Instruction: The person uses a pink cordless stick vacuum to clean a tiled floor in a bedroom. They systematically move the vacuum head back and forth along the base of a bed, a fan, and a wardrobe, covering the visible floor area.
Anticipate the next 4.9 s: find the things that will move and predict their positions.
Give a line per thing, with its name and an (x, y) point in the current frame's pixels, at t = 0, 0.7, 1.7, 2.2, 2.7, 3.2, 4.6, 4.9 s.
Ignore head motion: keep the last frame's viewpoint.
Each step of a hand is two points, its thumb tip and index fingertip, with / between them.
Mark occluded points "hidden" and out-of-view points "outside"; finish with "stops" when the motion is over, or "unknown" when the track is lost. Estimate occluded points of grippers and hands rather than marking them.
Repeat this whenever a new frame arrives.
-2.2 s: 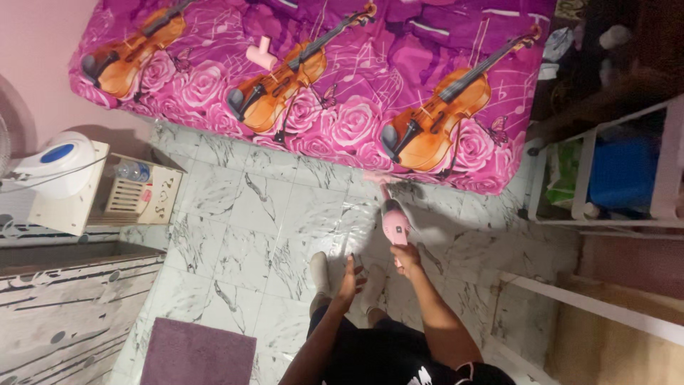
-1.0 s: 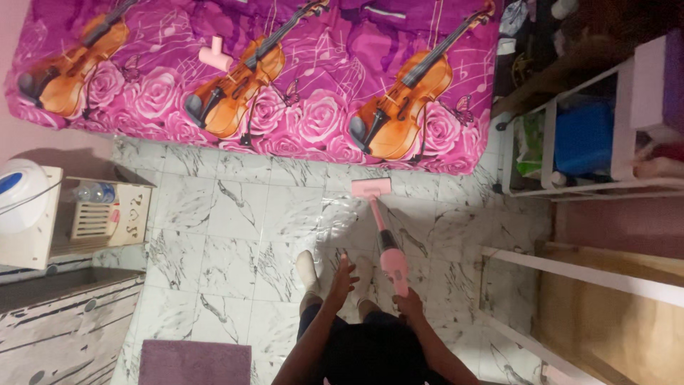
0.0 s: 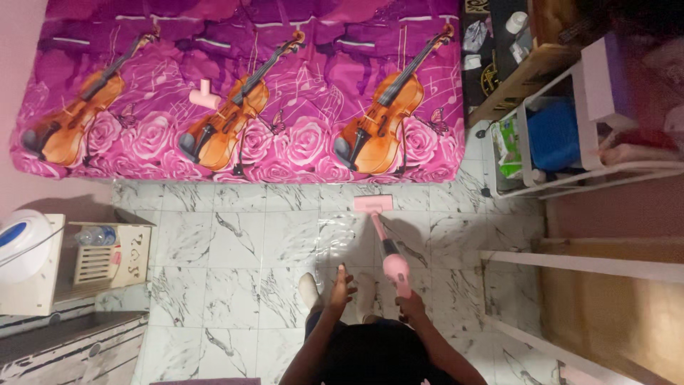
pink cordless stick vacuum: (392, 255) (392, 254) (397, 255) (393, 235) (406, 259) (416, 244) (380, 239) (391, 255)
left hand: (341, 261)/(345, 262) (355, 257)/(355, 255) (359, 263)/(359, 262) (346, 265)/(351, 266) (364, 252)/(365, 254) (378, 258)/(376, 258) (316, 254)/(320, 253) (326, 260)/(328, 260)
right hand: (393, 297)/(395, 292) (386, 292)/(390, 292) (389, 294)/(393, 294) (390, 272)/(392, 272) (402, 299)/(408, 297) (419, 285)/(423, 284) (373, 275)/(383, 275) (383, 292)/(390, 295)

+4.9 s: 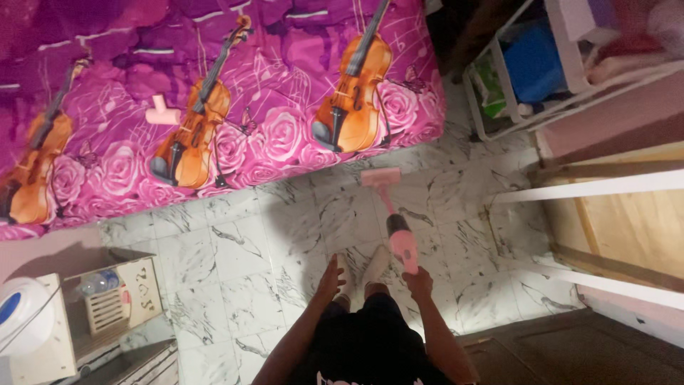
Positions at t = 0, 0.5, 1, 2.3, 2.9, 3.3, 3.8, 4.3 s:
pink cordless stick vacuum: (399, 231) (430, 213) (441, 245) (529, 363) (573, 361) (583, 358) (575, 351) (569, 356)
left hand: (336, 255)/(338, 253) (375, 235)/(372, 231) (380, 231)/(376, 230) (496, 293)/(480, 284) (516, 334)/(499, 322) (526, 337)/(509, 325) (541, 341)/(524, 332) (539, 339)/(519, 328)
right hand: (400, 270)/(408, 270) (422, 251)/(431, 250) (435, 285)/(445, 283) (490, 362)/(488, 367) (546, 360)/(533, 365) (568, 372)/(541, 355) (555, 363)/(553, 357) (549, 372)/(543, 363)

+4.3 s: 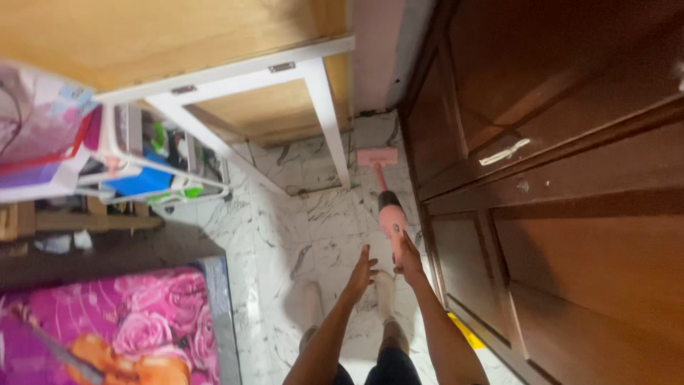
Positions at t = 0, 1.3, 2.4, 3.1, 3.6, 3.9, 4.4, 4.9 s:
pink cordless stick vacuum: (390, 206) (365, 215) (370, 194) (366, 187) (369, 174) (368, 179) (365, 183) (363, 188)
left hand: (364, 247)/(367, 245) (343, 221)/(353, 222) (363, 217)/(377, 223) (336, 221)/(348, 222) (337, 218)/(350, 219) (341, 221)/(354, 221) (336, 224)/(349, 226) (332, 228)/(346, 228)
right hand: (401, 235)/(400, 227) (374, 249)/(375, 243) (370, 230)/(382, 216) (360, 224)/(367, 219) (366, 210)/(373, 207) (365, 217)/(372, 214) (361, 212)/(362, 218) (362, 218)/(361, 226)

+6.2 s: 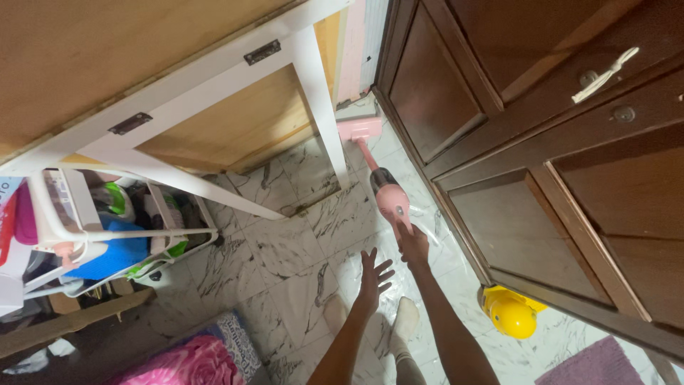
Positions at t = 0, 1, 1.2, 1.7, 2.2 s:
pink cordless stick vacuum: (387, 187) (369, 169) (375, 174) (374, 166) (379, 191)
right hand: (397, 218)/(396, 226) (376, 204)/(379, 214) (381, 210)/(387, 218) (383, 196)/(387, 192) (380, 227)/(385, 243)

